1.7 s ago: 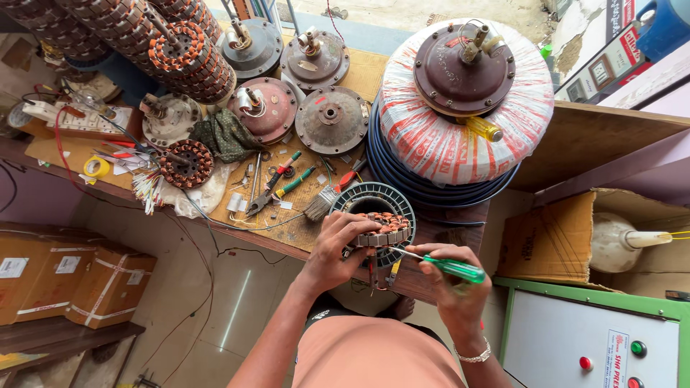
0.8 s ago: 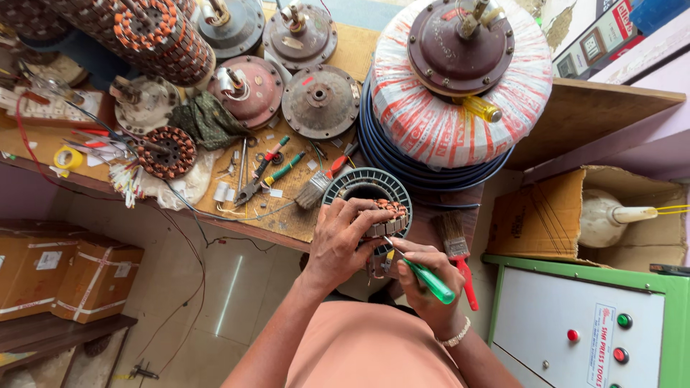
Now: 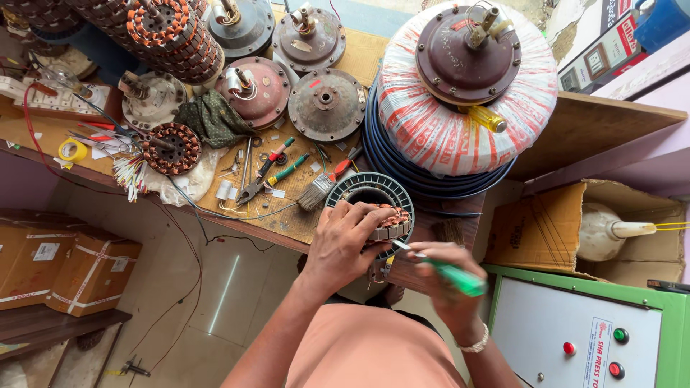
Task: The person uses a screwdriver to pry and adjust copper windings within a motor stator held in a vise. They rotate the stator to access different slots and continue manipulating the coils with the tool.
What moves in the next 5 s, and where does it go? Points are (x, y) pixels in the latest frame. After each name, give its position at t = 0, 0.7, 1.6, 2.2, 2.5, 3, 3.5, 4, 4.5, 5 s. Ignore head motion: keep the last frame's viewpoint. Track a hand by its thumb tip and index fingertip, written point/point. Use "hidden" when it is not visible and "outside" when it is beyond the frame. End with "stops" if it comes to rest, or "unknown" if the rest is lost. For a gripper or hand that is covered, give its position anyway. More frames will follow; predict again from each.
copper-wound fan stator with shaft: (384, 223) (383, 227) (385, 222) (382, 223) (388, 224) (384, 220) (378, 214) stops
green-handled screwdriver: (444, 268) (439, 269) (431, 271) (433, 276) (451, 265) (495, 261) (489, 253) (455, 236) (429, 233) (426, 237)
left hand: (386, 247)/(390, 212) (375, 248)/(380, 220) (387, 245)/(393, 220) (388, 246)/(391, 220) (385, 253)/(393, 213) (375, 239)/(379, 211) (377, 228)/(378, 202) (372, 229)/(377, 197) (371, 220)/(372, 191) (377, 227)/(373, 202)
right hand: (422, 263)/(428, 250) (416, 269)/(421, 255) (409, 268)/(410, 254) (411, 271)/(413, 256) (435, 268)/(432, 249) (500, 264)/(484, 249) (490, 250)/(472, 240) (449, 245)/(449, 219) (417, 233)/(418, 216) (419, 237)/(417, 224)

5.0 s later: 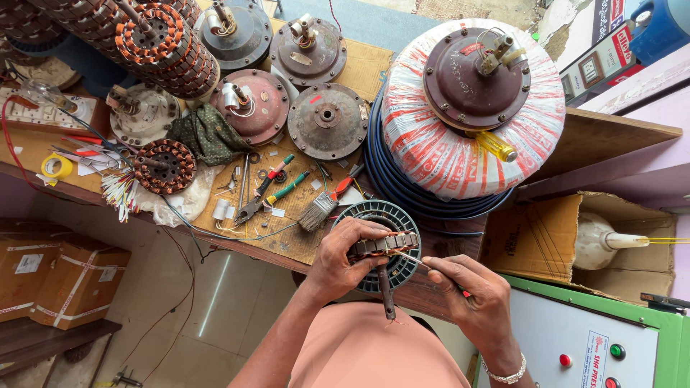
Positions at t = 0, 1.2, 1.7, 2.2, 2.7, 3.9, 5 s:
copper-wound fan stator with shaft: (384, 244) (383, 246) (385, 248) (389, 249) (383, 242) (393, 255) (393, 255)
green-handled screwdriver: (437, 273) (418, 249) (470, 232) (465, 268) (489, 254) (473, 291) (450, 303)
left hand: (386, 260)/(383, 236) (384, 260)/(384, 240) (384, 267)/(386, 246) (388, 275)/(391, 252) (389, 267)/(381, 246) (407, 276)/(401, 249) (409, 275)/(403, 249)
right hand: (430, 273)/(428, 259) (428, 258)/(420, 244) (476, 228)/(462, 228) (452, 268)/(455, 252) (490, 281)/(502, 248) (461, 295)/(522, 250) (421, 293)/(432, 268)

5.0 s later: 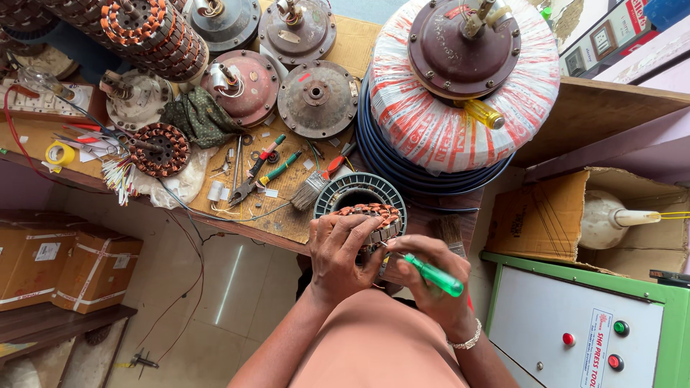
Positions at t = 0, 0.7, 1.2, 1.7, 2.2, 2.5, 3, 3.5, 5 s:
green-handled screwdriver: (426, 269) (431, 260) (462, 240) (441, 267) (413, 269) (408, 266) (413, 268) (412, 276) (423, 273)
left hand: (387, 244)/(378, 217) (381, 241)/(376, 220) (374, 243)/(369, 217) (366, 249)/(358, 221) (368, 248)/(365, 221) (370, 251)/(373, 220) (370, 249)/(375, 218) (374, 246)/(376, 217) (378, 239)/(381, 204)
right hand: (397, 260)/(407, 235) (404, 255)/(409, 245) (455, 238)/(448, 232) (421, 267)/(421, 254) (389, 266)/(394, 253) (379, 262)/(384, 246) (383, 255)/(385, 244) (381, 262)/(386, 247) (394, 262)/(396, 247)

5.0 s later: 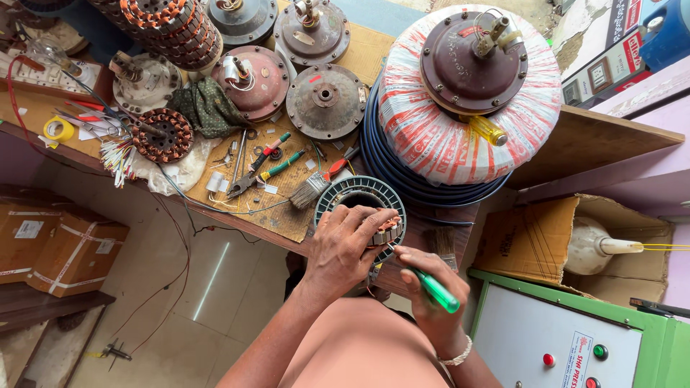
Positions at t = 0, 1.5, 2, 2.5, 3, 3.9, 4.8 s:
green-handled screwdriver: (428, 281) (455, 264) (414, 265) (411, 275) (403, 253) (406, 229) (442, 253)
left hand: (384, 245)/(392, 210) (370, 229)/(360, 189) (375, 244)/(369, 221) (374, 255)/(379, 219) (372, 238)/(379, 210) (372, 236)/(383, 208) (378, 257)/(387, 219)
right hand: (400, 268)/(403, 254) (470, 268)/(459, 245) (404, 268)/(404, 249) (403, 275)/(401, 255) (399, 260)/(396, 241) (402, 238)/(403, 224) (440, 261)/(447, 241)

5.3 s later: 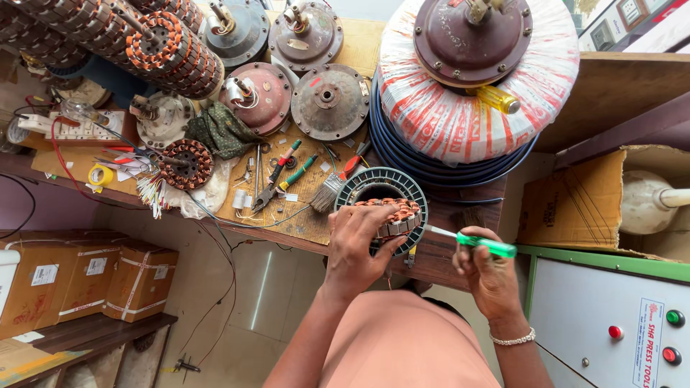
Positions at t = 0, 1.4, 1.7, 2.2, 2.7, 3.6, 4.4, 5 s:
copper-wound fan stator with shaft: (388, 217) (380, 220) (380, 220) (380, 221) (382, 222) (372, 215) (370, 212) (370, 221)
green-handled screwdriver: (474, 241) (430, 253) (432, 244) (421, 221) (426, 244) (425, 250) (435, 248) (425, 236)
left hand: (403, 238)/(394, 204) (395, 246)/(391, 213) (394, 246)/(388, 205) (393, 242)/(388, 215) (381, 252)/(385, 217) (392, 268)/(343, 189) (392, 249)/(339, 179) (388, 257)/(343, 183)
right hand: (484, 252)/(465, 237) (415, 255)/(429, 243) (418, 248)/(429, 232) (407, 226)/(417, 200) (414, 245)/(417, 231) (423, 253)/(410, 229) (417, 249)/(412, 231) (414, 241)/(395, 221)

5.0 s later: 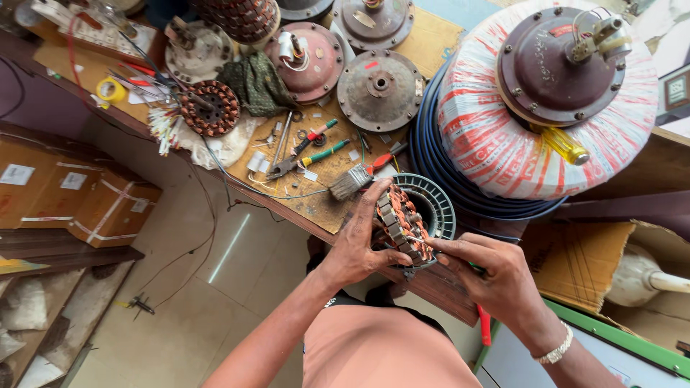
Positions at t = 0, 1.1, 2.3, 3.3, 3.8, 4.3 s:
copper-wound fan stator with shaft: (402, 225) (414, 216) (415, 214) (416, 221) stops
green-handled screwdriver: (458, 258) (489, 282) (476, 241) (457, 215) (510, 231) (443, 270)
left hand: (412, 268)/(384, 178) (410, 253)/(410, 184) (409, 221)/(413, 189) (409, 226)/(419, 198) (410, 212)/(418, 194) (422, 216)/(423, 201)
right hand: (443, 259)/(432, 234) (506, 273)/(479, 257) (459, 246)/(456, 219) (469, 226)/(455, 210) (525, 226)/(505, 223) (449, 257)/(437, 255)

